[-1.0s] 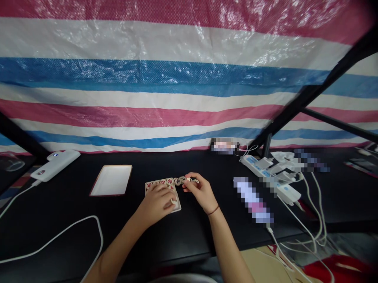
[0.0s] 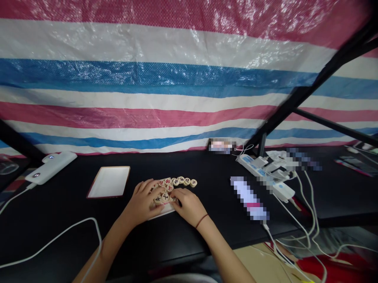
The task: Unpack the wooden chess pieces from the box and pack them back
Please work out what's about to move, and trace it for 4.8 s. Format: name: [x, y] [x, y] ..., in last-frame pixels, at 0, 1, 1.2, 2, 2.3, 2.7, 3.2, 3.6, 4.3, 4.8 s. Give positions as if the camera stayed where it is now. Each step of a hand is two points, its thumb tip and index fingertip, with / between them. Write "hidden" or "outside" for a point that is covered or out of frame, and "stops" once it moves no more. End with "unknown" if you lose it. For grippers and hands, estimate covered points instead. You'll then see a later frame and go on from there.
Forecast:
round wooden chess piece, black character: [175, 182] [175, 182] [175, 182] [160, 192] [158, 193] [171, 191] [164, 203] [151, 212] hidden hidden
left hand: [160, 204]/[164, 190] [156, 206]/[160, 186] [154, 203]/[159, 185] [156, 200]/[157, 188] [151, 204]/[153, 195] [148, 212]/[151, 209] [149, 215]/[152, 213] [140, 218]/[146, 209] [150, 211]/[156, 205] [153, 209]/[155, 207]
right hand: [174, 201]/[170, 200] [181, 189]/[176, 178] [179, 185]/[172, 177] [155, 197]/[157, 188] [155, 200]/[155, 192] [168, 195]/[168, 190] [160, 209]/[160, 199] [149, 218]/[149, 214] [183, 181]/[178, 174] [181, 180]/[177, 177]

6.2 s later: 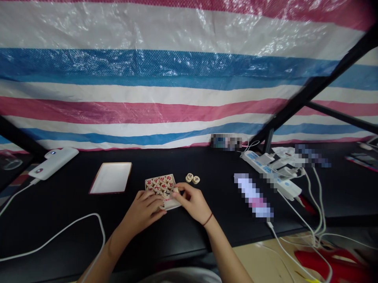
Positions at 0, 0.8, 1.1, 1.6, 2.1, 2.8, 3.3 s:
round wooden chess piece, black character: [175, 190] [160, 204] hidden hidden hidden hidden hidden
round wooden chess piece, black character: [189, 178] [189, 178] [189, 178] [189, 177] [168, 183] [176, 176] [175, 178]
left hand: [164, 209]/[164, 205] [158, 210]/[157, 202] [159, 205]/[164, 199] [158, 204]/[164, 196] [161, 188]/[163, 180] [170, 202]/[168, 201] [171, 203]/[169, 201]
right hand: [174, 194]/[174, 188] [162, 208]/[159, 205] [183, 182]/[181, 174] [189, 180]/[186, 175] [160, 188]/[163, 182] [174, 178]/[176, 174] [173, 180]/[175, 176]

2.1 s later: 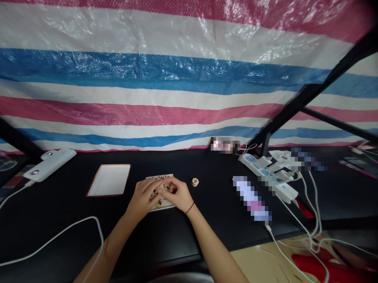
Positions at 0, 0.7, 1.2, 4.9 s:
round wooden chess piece, black character: [167, 186] [176, 179] [174, 181] hidden
left hand: [160, 191]/[162, 183] [169, 205]/[167, 205] [170, 206]/[168, 205] [166, 195]/[167, 180]
right hand: [159, 191]/[162, 185] [173, 180]/[175, 176] [172, 182]/[175, 179] unknown

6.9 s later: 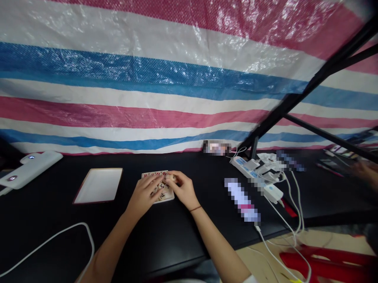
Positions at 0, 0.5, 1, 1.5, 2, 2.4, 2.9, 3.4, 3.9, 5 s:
Chinese chess box lid: [99, 186] [99, 186] [99, 186] [99, 186] [99, 186] [99, 186] [99, 185] [155, 169] [157, 185] [154, 177]
round wooden chess piece, black character: [169, 178] [168, 182] [182, 177] [181, 182] [172, 192] [169, 194] [169, 192] [169, 192] hidden hidden
left hand: [161, 188]/[163, 178] [161, 188]/[163, 182] [170, 196]/[171, 196] [170, 195]/[171, 197] [161, 201]/[164, 184] [160, 201]/[162, 181] [120, 186]/[115, 183] [138, 174]/[139, 171] [143, 187]/[142, 182] [131, 172]/[132, 175]
right hand: [169, 181]/[169, 175] [165, 184]/[167, 178] [182, 174]/[183, 172] [181, 180]/[179, 178] [174, 196]/[174, 194] [171, 199]/[168, 195] [172, 197]/[170, 190] [170, 174]/[171, 163] [170, 186]/[169, 178] [172, 169]/[171, 171]

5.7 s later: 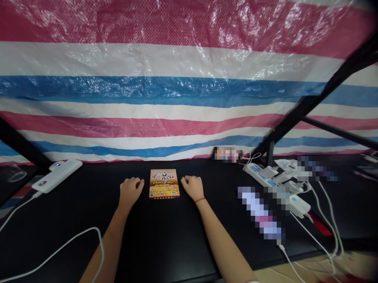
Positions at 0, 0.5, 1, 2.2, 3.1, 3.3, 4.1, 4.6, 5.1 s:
Chinese chess box lid: [164, 183] [164, 183] [164, 183] [164, 183] [164, 183] [164, 183] [164, 189] [127, 186] [126, 187]
left hand: [142, 180]/[139, 188] [142, 181]/[140, 187] [143, 181]/[140, 188] [140, 184]/[141, 189] [141, 180]/[141, 184] [140, 178]/[141, 181] [150, 184]/[151, 180] [117, 169]/[126, 164] [128, 180]/[127, 172]

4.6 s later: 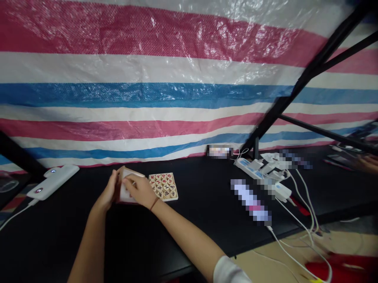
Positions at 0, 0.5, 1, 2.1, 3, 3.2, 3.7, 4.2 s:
Chinese chess box lid: [129, 186] [126, 188] [126, 197] [121, 198] stops
box tray of chess pieces: [163, 187] [163, 187] [156, 190] [157, 195] stops
round wooden chess piece, red character: hidden hidden hidden [159, 182] [180, 175] stops
left hand: [117, 171]/[125, 166] [127, 182]/[126, 174] [131, 185]/[129, 180] [151, 180]/[150, 181] [144, 183]/[145, 184] stops
right hand: [124, 182]/[123, 184] [179, 178]/[175, 178] [169, 184]/[166, 181] [162, 185]/[159, 177] [179, 177]/[177, 175] [173, 180]/[171, 180] [170, 184]/[171, 190] [170, 185]/[171, 190]

